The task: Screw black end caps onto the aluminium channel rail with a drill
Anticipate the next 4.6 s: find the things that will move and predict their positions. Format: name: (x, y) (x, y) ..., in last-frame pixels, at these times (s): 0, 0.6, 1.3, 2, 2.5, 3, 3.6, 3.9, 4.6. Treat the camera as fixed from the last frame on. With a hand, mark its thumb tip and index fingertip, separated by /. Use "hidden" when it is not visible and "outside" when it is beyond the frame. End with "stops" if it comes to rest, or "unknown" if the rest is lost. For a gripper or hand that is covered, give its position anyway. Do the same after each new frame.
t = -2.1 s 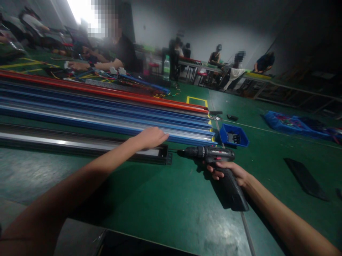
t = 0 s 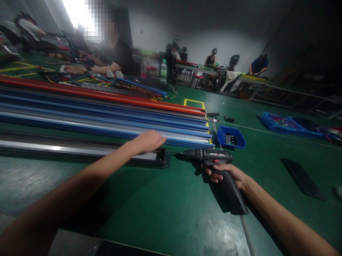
black cordless drill: (217, 164) (216, 165) (264, 188) (261, 206) (261, 204) (261, 201) (264, 194) (274, 198) (274, 198)
black aluminium channel rail: (84, 151) (75, 150) (71, 149) (67, 151) (73, 150) (74, 152) (76, 157) (92, 160) (81, 157)
left hand: (165, 140)/(157, 144) (165, 140)/(159, 144) (166, 139)/(160, 142) (145, 151)/(142, 144) (137, 158)/(133, 145) (136, 160)/(131, 147) (154, 168)/(146, 155) (170, 172)/(160, 158) (159, 172)/(161, 148)
right hand: (213, 168)/(205, 166) (214, 166)/(208, 168) (245, 191)/(235, 186) (272, 211)/(258, 186) (272, 203)/(253, 182) (271, 202)/(251, 180) (277, 193)/(256, 176) (289, 204)/(271, 178) (204, 160)/(203, 158)

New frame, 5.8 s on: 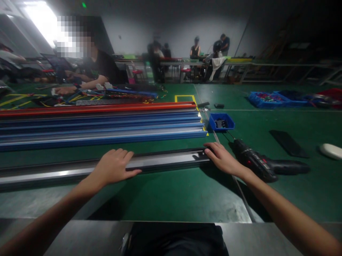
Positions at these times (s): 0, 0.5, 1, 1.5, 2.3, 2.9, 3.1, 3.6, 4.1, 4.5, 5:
black aluminium channel rail: (111, 167) (108, 172) (104, 174) (107, 174) (111, 174) stops
left hand: (140, 168)/(131, 157) (132, 176)/(125, 159) (131, 178)/(126, 163) (132, 178)/(124, 163) (131, 179)/(126, 163) (99, 148)/(98, 137) (98, 149)/(100, 138) (99, 148)/(100, 138) (101, 150)/(98, 138) stops
right hand: (205, 150)/(202, 148) (202, 158)/(202, 158) (202, 160)/(202, 160) (185, 178)/(192, 158) (187, 178)/(189, 153) (186, 183)/(182, 150) (186, 183)/(181, 151) (188, 183)/(179, 158) (180, 169)/(177, 155) (183, 158)/(185, 141) (187, 144)/(192, 131)

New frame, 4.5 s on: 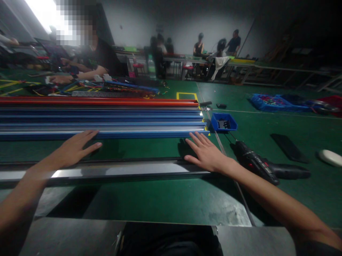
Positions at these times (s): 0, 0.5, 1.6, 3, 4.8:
blue aluminium channel rail: (105, 134) (105, 134) (103, 139) (99, 147) (96, 153)
left hand: (98, 145)/(96, 132) (99, 145)/(96, 132) (96, 143)/(94, 142) (93, 140)/(87, 147) (93, 142)/(86, 150)
right hand: (184, 157)/(186, 140) (188, 143)/(194, 130) (193, 142)/(194, 139) (194, 143)/(199, 149) (193, 144)/(199, 153)

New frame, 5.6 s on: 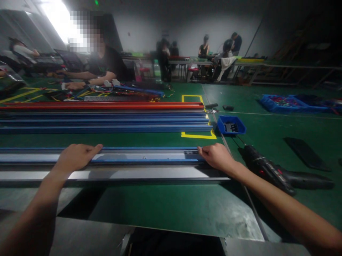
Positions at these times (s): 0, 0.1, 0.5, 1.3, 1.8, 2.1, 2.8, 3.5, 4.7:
blue aluminium channel rail: (111, 156) (112, 156) (123, 153) stops
blue aluminium channel rail: (107, 128) (107, 128) (107, 128) (117, 128) (115, 131) (117, 133) (117, 136) (117, 141) (123, 144)
left hand: (102, 146)/(97, 153) (101, 146)/(96, 153) (108, 132)/(104, 132) (112, 133)/(110, 128) (109, 130)/(108, 131) (108, 131)/(107, 132) (107, 132)/(103, 135) (106, 135)/(99, 142) unknown
right hand: (198, 148)/(205, 158) (197, 149)/(205, 159) (202, 127)/(206, 133) (199, 148)/(198, 127) (200, 149)/(199, 133) (199, 148)/(199, 132) (200, 148)/(203, 139) (201, 147)/(206, 148) (201, 148)/(203, 151)

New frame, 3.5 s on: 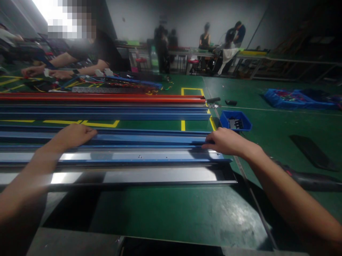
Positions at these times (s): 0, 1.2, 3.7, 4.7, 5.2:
blue aluminium channel rail: (110, 138) (115, 141) stops
blue aluminium channel rail: (106, 114) (106, 114) (110, 119) (110, 124) (110, 126)
right hand: (203, 145)/(208, 146) (203, 147)/(205, 150) (203, 121)/(200, 121) (202, 124)/(206, 131) (202, 128)/(207, 134)

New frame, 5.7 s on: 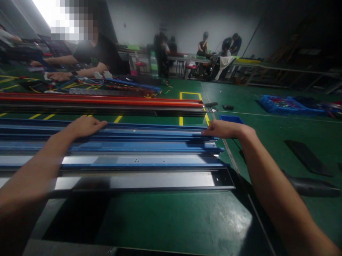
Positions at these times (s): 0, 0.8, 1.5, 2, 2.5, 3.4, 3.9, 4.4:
dark aluminium channel rail: (104, 110) (104, 110) (104, 110) (104, 110) (110, 111) (103, 114) (103, 116) (103, 117)
left hand: (108, 123)/(101, 131) (111, 124)/(94, 135) (113, 120)/(104, 125) (126, 114)/(120, 106) (124, 112)/(122, 111) (123, 113)/(120, 115) (123, 116)/(120, 115) unknown
right hand: (200, 133)/(211, 140) (200, 134)/(211, 141) (194, 120)/(194, 111) (196, 119)/(198, 110) (197, 119)/(198, 113) (201, 119)/(203, 122) (195, 128)/(201, 126) (197, 129)/(203, 129)

